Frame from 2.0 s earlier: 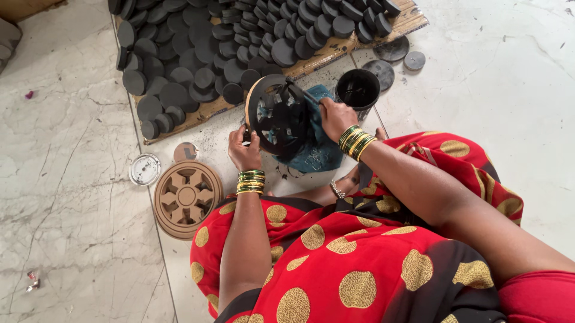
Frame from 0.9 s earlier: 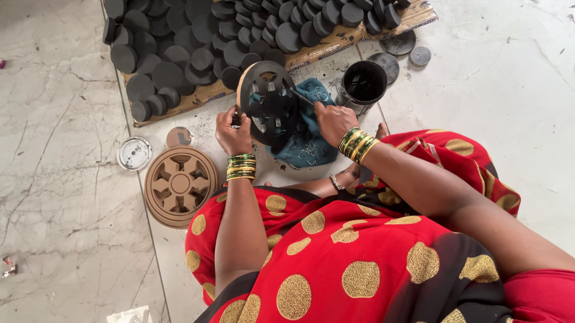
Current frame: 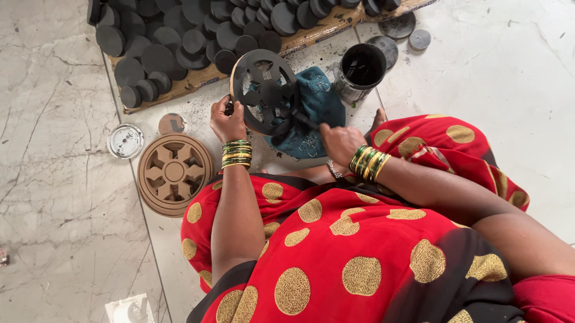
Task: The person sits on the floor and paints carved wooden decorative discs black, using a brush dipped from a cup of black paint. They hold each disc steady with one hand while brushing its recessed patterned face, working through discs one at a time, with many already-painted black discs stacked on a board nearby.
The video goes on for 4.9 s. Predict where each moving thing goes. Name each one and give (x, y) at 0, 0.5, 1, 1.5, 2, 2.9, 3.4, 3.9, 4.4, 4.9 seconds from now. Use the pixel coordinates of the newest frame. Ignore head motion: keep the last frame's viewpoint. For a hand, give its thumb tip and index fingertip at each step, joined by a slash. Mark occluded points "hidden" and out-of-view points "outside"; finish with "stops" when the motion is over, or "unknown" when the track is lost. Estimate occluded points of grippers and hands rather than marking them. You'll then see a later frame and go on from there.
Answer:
carved wooden disc, partly painted black: (265, 92) (282, 85) (313, 77) (315, 75) (319, 82) (315, 91) (307, 95) (300, 106) (305, 90) (302, 89)
black paintbrush: (309, 123) (338, 98) (356, 55) (363, 53) (361, 60) (353, 92) (354, 99) (352, 104) (373, 90) (395, 63)
left hand: (239, 99)/(232, 92) (267, 84)/(260, 70) (289, 81)/(289, 66) (296, 73)/(290, 60) (293, 79)/(293, 64) (303, 77)/(291, 77) (284, 76)/(262, 90) (283, 84)/(269, 98) (297, 69)/(286, 57) (283, 67)/(281, 57)
right hand: (325, 137)/(329, 135) (343, 108)/(347, 107) (374, 72)/(372, 68) (382, 67)/(378, 62) (378, 71)/(375, 69) (366, 94)/(362, 94) (365, 104)/(363, 103) (366, 106)/(365, 107) (381, 90)/(380, 92) (407, 67)/(402, 62)

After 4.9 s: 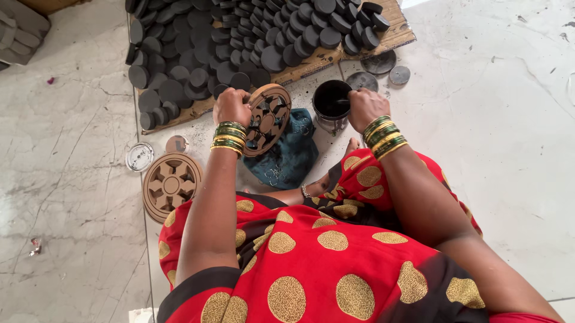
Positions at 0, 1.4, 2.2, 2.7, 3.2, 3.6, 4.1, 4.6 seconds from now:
carved wooden disc, partly painted black: (266, 120) (228, 126) (225, 125) (223, 127) (224, 127) (228, 127) stops
black paintbrush: (345, 100) (316, 93) (320, 94) (327, 93) (326, 97) (330, 89) (268, 116) (262, 110)
left hand: (249, 102)/(248, 95) (211, 124)/(204, 115) (212, 121)/(205, 112) (205, 121)/(198, 113) (208, 120)/(201, 112) (214, 121)/(207, 113) (205, 120)/(201, 113) (204, 117)/(200, 110)
right hand: (355, 105)/(353, 100) (317, 91)/(321, 92) (330, 95)/(336, 97) (340, 98)/(345, 97) (338, 104)/(342, 105) (338, 96)/(343, 97) (279, 124)/(275, 125) (272, 119)/(276, 116)

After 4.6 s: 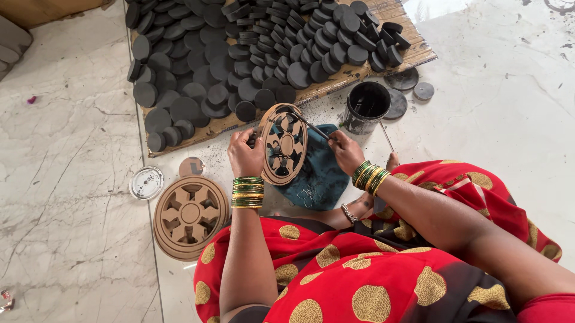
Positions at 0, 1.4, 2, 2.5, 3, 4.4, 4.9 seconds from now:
black paintbrush: (315, 129) (319, 127) (312, 132) (314, 133) (322, 127) (332, 110) (330, 112)
right hand: (328, 138)/(330, 135) (330, 137)/(331, 132) (327, 145)/(328, 141) (328, 144)/(329, 139) (334, 139)/(335, 137) (352, 118)/(350, 112) (348, 120)/(347, 114)

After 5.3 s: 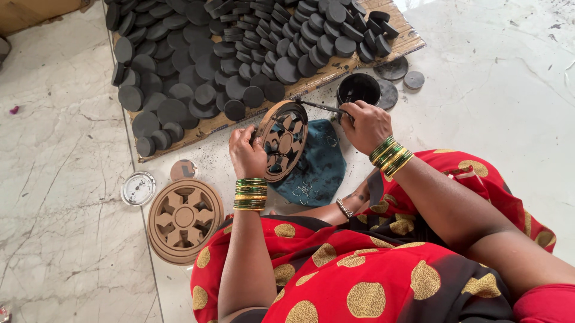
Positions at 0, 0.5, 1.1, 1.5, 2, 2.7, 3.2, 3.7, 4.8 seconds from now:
black paintbrush: (325, 108) (322, 113) (323, 115) (316, 111) (307, 115) (310, 116) (312, 114) (316, 119) (367, 90)
right hand: (344, 117)/(342, 109) (341, 122)/(341, 115) (337, 123)/(341, 120) (330, 121)/(331, 114) (328, 126)/(326, 117) (326, 125)/(323, 116) (331, 127)/(329, 117) (330, 130)/(330, 122) (370, 85)/(369, 83)

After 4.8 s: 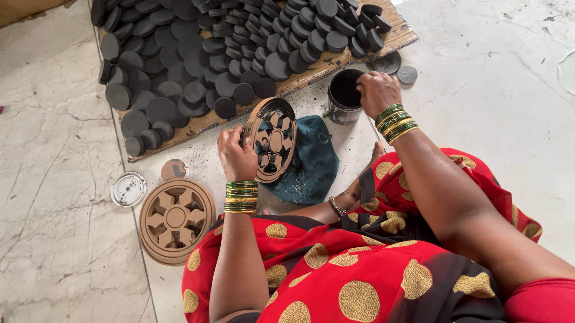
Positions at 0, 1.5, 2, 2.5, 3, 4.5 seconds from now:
black paintbrush: (356, 90) (380, 77) (378, 71) (326, 97) (313, 111) (306, 112)
right hand: (358, 85)/(358, 82) (418, 48)/(411, 54) (422, 50)/(411, 52) (356, 72)/(352, 76) (326, 100)/(323, 101) (314, 110)/(313, 107)

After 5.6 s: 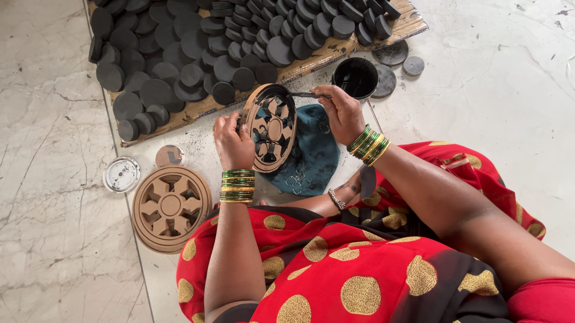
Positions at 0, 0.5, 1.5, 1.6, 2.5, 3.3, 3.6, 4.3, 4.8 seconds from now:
black paintbrush: (310, 95) (309, 105) (301, 119) (303, 117) (303, 117) (302, 120) (298, 121) (302, 112) (299, 103)
right hand: (322, 99)/(317, 92) (316, 106)/(313, 102) (315, 128)/(320, 123) (317, 125)/(322, 123) (319, 125)/(325, 124) (316, 128)/(323, 126) (315, 131)/(321, 127) (315, 121)/(320, 116) (322, 116)/(313, 102)

